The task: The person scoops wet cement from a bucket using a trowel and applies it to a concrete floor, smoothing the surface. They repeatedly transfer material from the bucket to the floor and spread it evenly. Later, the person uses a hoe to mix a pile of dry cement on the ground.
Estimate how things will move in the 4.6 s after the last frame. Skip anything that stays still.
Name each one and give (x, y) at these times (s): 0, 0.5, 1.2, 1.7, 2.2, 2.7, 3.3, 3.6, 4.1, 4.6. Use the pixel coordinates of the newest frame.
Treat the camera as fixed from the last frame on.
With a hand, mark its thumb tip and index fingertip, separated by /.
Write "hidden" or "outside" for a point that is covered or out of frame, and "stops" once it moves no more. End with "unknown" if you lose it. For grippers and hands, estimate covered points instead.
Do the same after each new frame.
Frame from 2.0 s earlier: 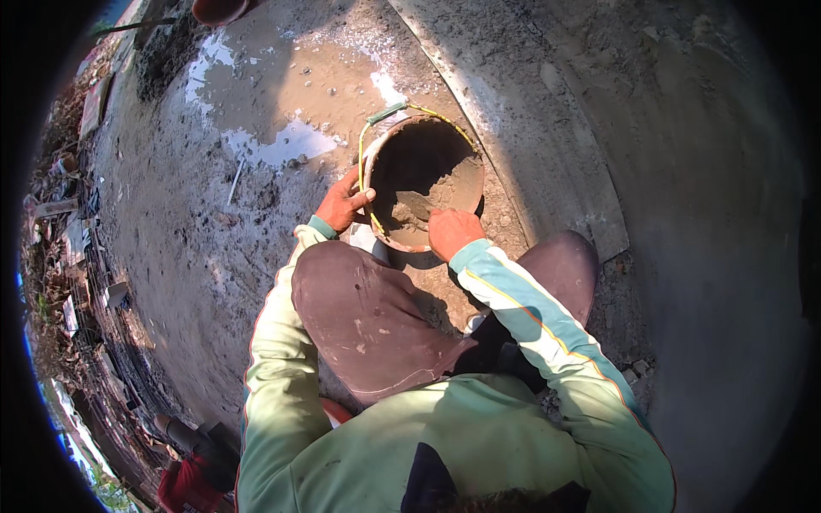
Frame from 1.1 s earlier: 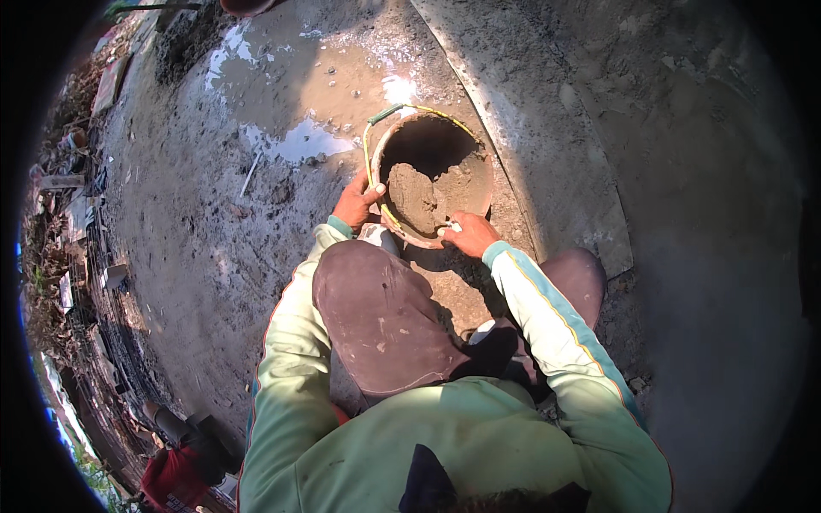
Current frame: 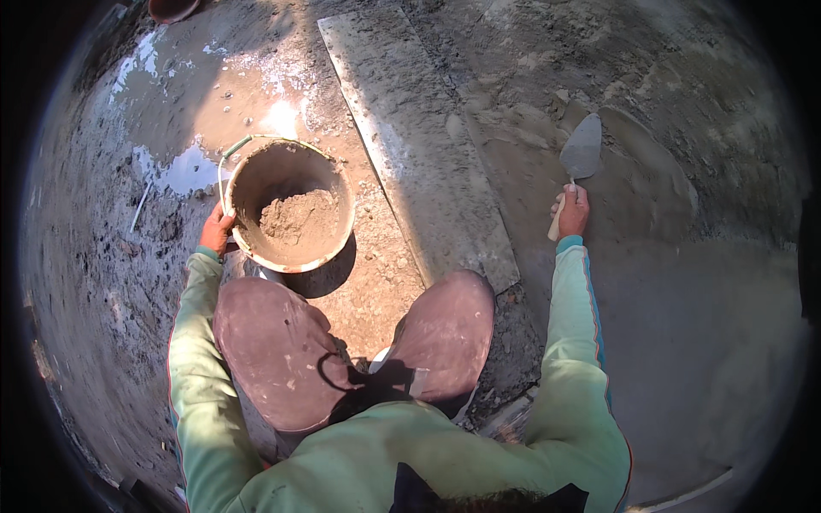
bucket with yellow handle: (290, 205) (288, 205) (289, 203) (293, 203) (291, 202) (292, 201) (283, 202) (281, 202) (284, 203) (335, 229)
pointed trowel with wooden handle: (579, 159) (541, 172) (546, 166) (586, 218) (508, 196) (540, 206) (630, 213) (669, 236) (664, 284) (353, 229)
left hand: (233, 212)/(234, 197) (230, 212)/(230, 197) (230, 211)/(230, 199) (235, 208)/(236, 196) (231, 209)/(231, 197) (234, 207)/(234, 195) (227, 207)/(231, 194) (228, 207)/(232, 193) (233, 210)/(235, 193) (289, 246)/(294, 207)
right hand: (570, 185)/(564, 188) (538, 193)/(546, 199) (534, 190)/(536, 191) (564, 245)/(566, 241) (505, 221)/(513, 217) (534, 235)/(539, 228) (616, 247)/(620, 237) (651, 276)/(652, 263) (635, 308)/(637, 297) (360, 218)/(367, 221)

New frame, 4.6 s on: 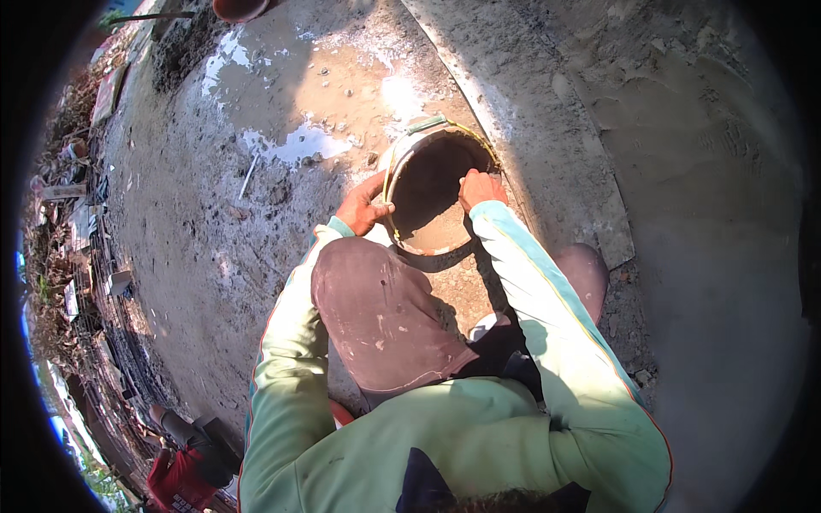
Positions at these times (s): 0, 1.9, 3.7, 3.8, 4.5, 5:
bucket with yellow handle: (440, 191) (398, 155) stops
pointed trowel with wooden handle: (460, 192) (402, 201) (796, 244) (798, 261) (764, 224) (773, 271)
left hand: (392, 207)/(396, 170) (299, 339)/(306, 333) (277, 469)/(271, 431) (284, 471)/(278, 436) (314, 499)/(305, 469) outside/(380, 507)
right hand: (467, 181)/(474, 184) (476, 264)/(483, 249) (786, 285)/(784, 282) (787, 307)/(783, 304) (760, 267)/(757, 268) (758, 322)/(762, 314)

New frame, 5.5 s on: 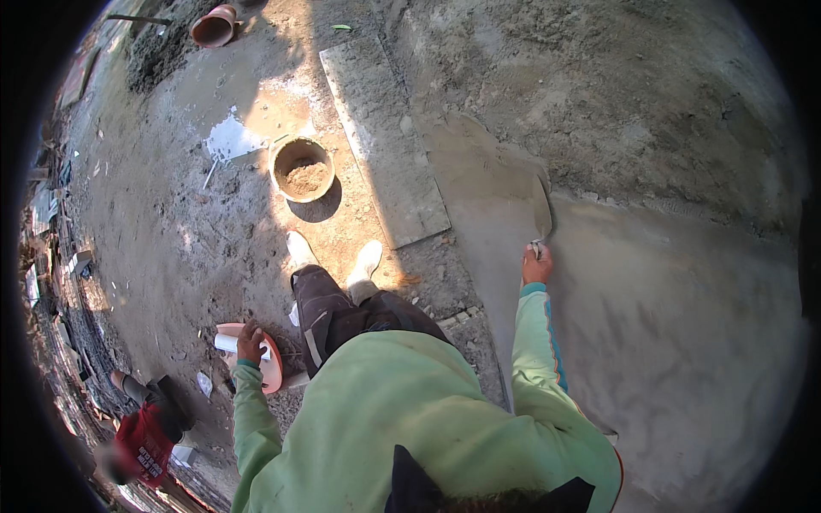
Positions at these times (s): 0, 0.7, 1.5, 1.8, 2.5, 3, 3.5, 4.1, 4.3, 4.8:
bucket with yellow handle: (303, 171) (303, 171) (303, 171) (303, 171) (303, 171) (303, 171) (303, 171) (300, 170) (269, 161) (233, 129)
pointed trowel with wooden handle: (541, 217) (493, 179) (507, 184) (501, 185) (540, 220) (422, 229) (328, 177) (313, 164) (274, 180) (311, 183)
left hand: (261, 332)/(255, 319) (269, 369)/(261, 360) (275, 298)/(271, 287) (275, 323)/(269, 313) (267, 306)/(266, 303) (254, 266)/(249, 257) (270, 192)/(260, 195) (279, 200)/(280, 199) (248, 203)/(254, 198) (219, 201)/(210, 144)
right hand: (529, 247)/(533, 244) (488, 201)/(487, 205) (504, 207)/(501, 211) (494, 208)/(499, 211) (524, 247)/(530, 247) (412, 258)/(416, 256) (329, 192)/(337, 193) (311, 182)/(316, 186) (293, 186)/(300, 189) (314, 186)/(320, 189)

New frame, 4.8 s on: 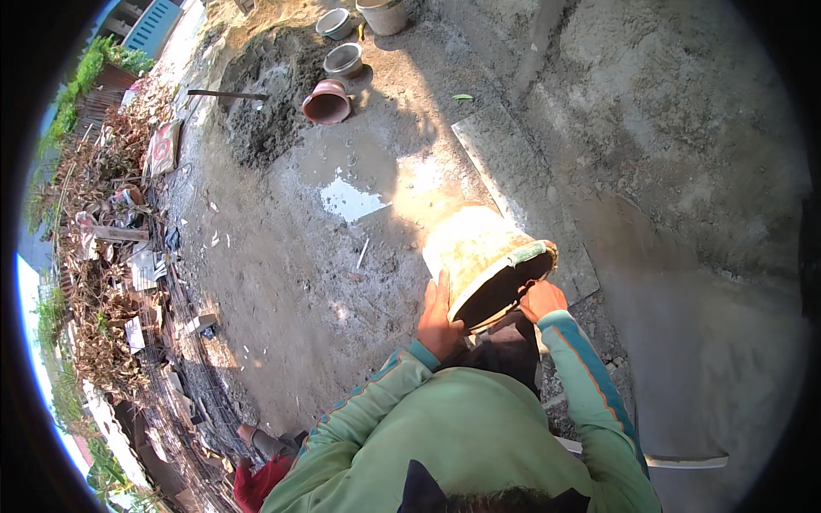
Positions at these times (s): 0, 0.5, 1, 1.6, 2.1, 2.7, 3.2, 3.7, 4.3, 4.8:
bucket with yellow handle: (490, 269) (486, 257) (439, 268) (395, 312) (508, 275) (513, 313) (493, 286) (404, 304) (517, 275) (494, 286)
pointed trowel with wooden handle: (523, 290) (494, 269) (443, 277) (727, 277) (529, 248) (503, 324) (490, 290) (756, 285) (530, 241) (507, 262)
left hand: (457, 322)/(441, 270) (450, 300)/(451, 272) (413, 320)/(415, 303) (375, 360)/(376, 355) (459, 303)/(466, 280) (456, 332)/(460, 279) (442, 323)/(451, 303) (376, 344)/(375, 332) (451, 300)/(460, 282) (448, 313)/(454, 288)
right hand: (529, 293)/(530, 293) (501, 294)/(509, 293) (470, 301)/(478, 295) (720, 296)/(720, 307) (542, 285)/(548, 282) (496, 326)/(505, 320) (511, 326)/(516, 314) (744, 308)/(740, 316) (527, 276)/(530, 272) (525, 286)/(528, 284)

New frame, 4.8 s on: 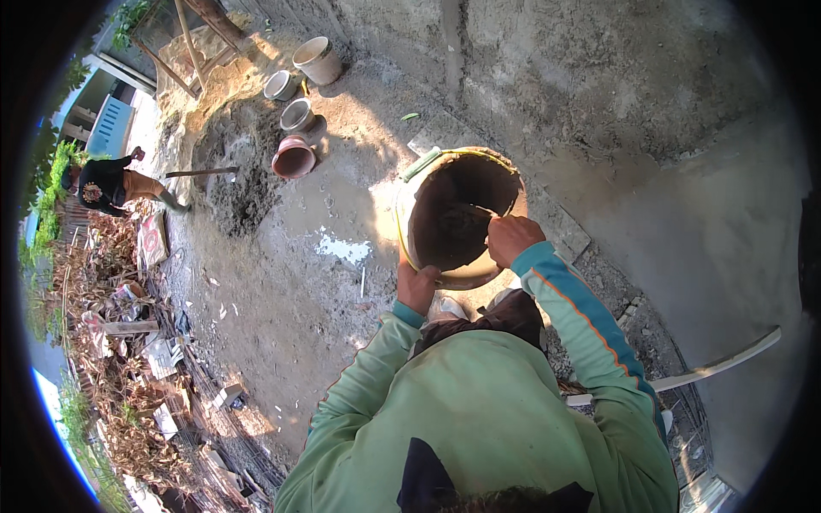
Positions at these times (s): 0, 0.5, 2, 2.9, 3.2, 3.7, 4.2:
bucket with yellow handle: (460, 218) (472, 201) (369, 352) (480, 203) (461, 192) (442, 171) (479, 156)
pointed trowel with wooden handle: (476, 213) hidden (474, 277) (497, 175) (479, 163) (477, 168) (510, 174)
left hand: (437, 266)/(435, 244) (466, 267)/(433, 217) (375, 392)/(376, 390) (447, 247)/(446, 227) (440, 242)/(432, 215) (430, 227)/(419, 201) (447, 219)/(448, 198)
right hand: (499, 226)/(503, 227) (535, 227)/(532, 220) (514, 265)/(514, 270) (512, 210)/(515, 202) (497, 197)/(498, 192) (500, 182)/(503, 180) (507, 177)/(527, 194)

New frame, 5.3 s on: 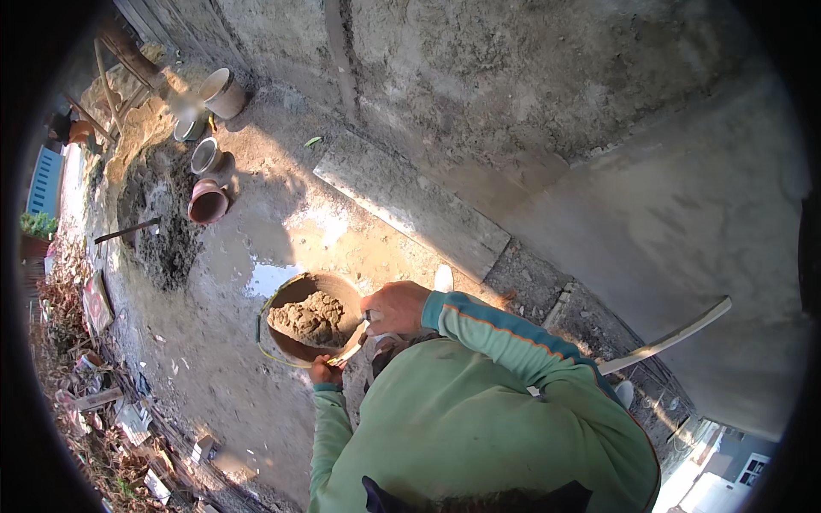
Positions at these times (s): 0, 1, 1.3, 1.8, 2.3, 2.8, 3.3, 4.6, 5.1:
bucket with yellow handle: (312, 321) (333, 264) (352, 231) (411, 215) (316, 258) (213, 220) stops
pointed trowel with wooden handle: (321, 318) (510, 223) (488, 211) (477, 233) (462, 263) (472, 244) (516, 164) (523, 171) (554, 174)
left hand: (322, 356)/(327, 354) (346, 339)/(337, 328) (363, 333)/(355, 321) (419, 302)/(378, 284) (309, 323)/(313, 324) (342, 321)/(320, 307) (377, 427)/(369, 426) (374, 400)/(360, 397) (388, 412)/(382, 410)
right hand: (377, 332)/(372, 313) (520, 244)/(524, 240) (495, 221)/(499, 216) (432, 268)/(437, 268) (462, 273)/(465, 278) (484, 270)/(493, 273) (525, 184)/(526, 188) (525, 189)/(533, 188) (560, 197)/(561, 199)

